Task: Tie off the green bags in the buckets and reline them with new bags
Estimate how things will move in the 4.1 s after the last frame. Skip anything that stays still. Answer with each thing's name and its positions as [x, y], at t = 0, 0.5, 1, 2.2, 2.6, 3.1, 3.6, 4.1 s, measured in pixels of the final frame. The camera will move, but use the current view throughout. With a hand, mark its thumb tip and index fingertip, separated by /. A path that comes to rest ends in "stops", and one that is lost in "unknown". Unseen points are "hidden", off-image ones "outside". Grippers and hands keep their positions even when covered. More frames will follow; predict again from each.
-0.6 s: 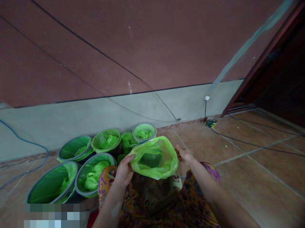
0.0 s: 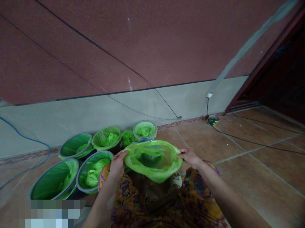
green plastic bag: [153, 161] [162, 118] [155, 146] [163, 173] [155, 178] [127, 177] [110, 206] [113, 188]
left hand: [128, 152]/[129, 151] [113, 144]/[116, 140] [116, 147]/[122, 148] [154, 170]/[153, 171] [147, 171]/[148, 169] [99, 195]/[96, 196] outside/[77, 227] [72, 197]/[59, 184]
right hand: [176, 156]/[175, 155] [202, 151]/[196, 152] [176, 179]/[169, 172] [155, 206]/[148, 205] [156, 186]/[154, 179] [147, 165]/[148, 156] [133, 178]/[131, 182] [154, 151]/[151, 139]

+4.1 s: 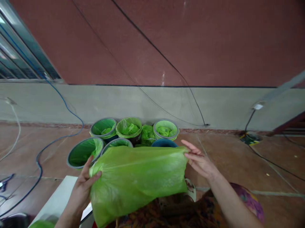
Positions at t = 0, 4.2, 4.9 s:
green plastic bag: [138, 179] [168, 151] [172, 157]
left hand: [105, 173]/[94, 157] [161, 154]/[161, 152] [159, 144]/[163, 140]
right hand: [185, 155]/[182, 141] [179, 153]/[179, 155] [172, 151]/[173, 153]

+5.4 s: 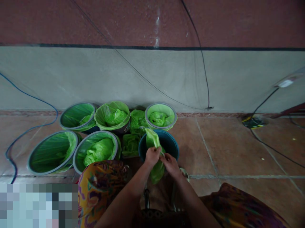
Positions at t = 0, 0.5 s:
green plastic bag: [155, 155] [163, 160]
left hand: [160, 148]/[160, 155] [135, 146]/[135, 148]

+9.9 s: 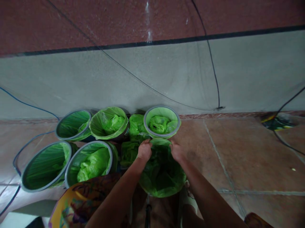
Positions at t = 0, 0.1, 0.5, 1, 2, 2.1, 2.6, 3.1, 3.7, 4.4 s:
gray plastic bucket rim ring: [162, 122] [162, 122] [162, 122] [162, 122] [162, 122] [162, 122] [162, 122] [162, 120] [166, 159] [163, 165]
left hand: [149, 148]/[153, 148] [148, 152]/[152, 151] [142, 143]/[142, 140] [143, 141]/[143, 141] [153, 148]/[149, 135] [153, 146]/[147, 134] [149, 147]/[149, 143] [151, 143]/[145, 137] [145, 148]/[146, 146] [141, 156]/[140, 153]
right hand: [170, 145]/[168, 143] [170, 146]/[170, 142] [163, 143]/[162, 139] [172, 149]/[175, 145] unknown

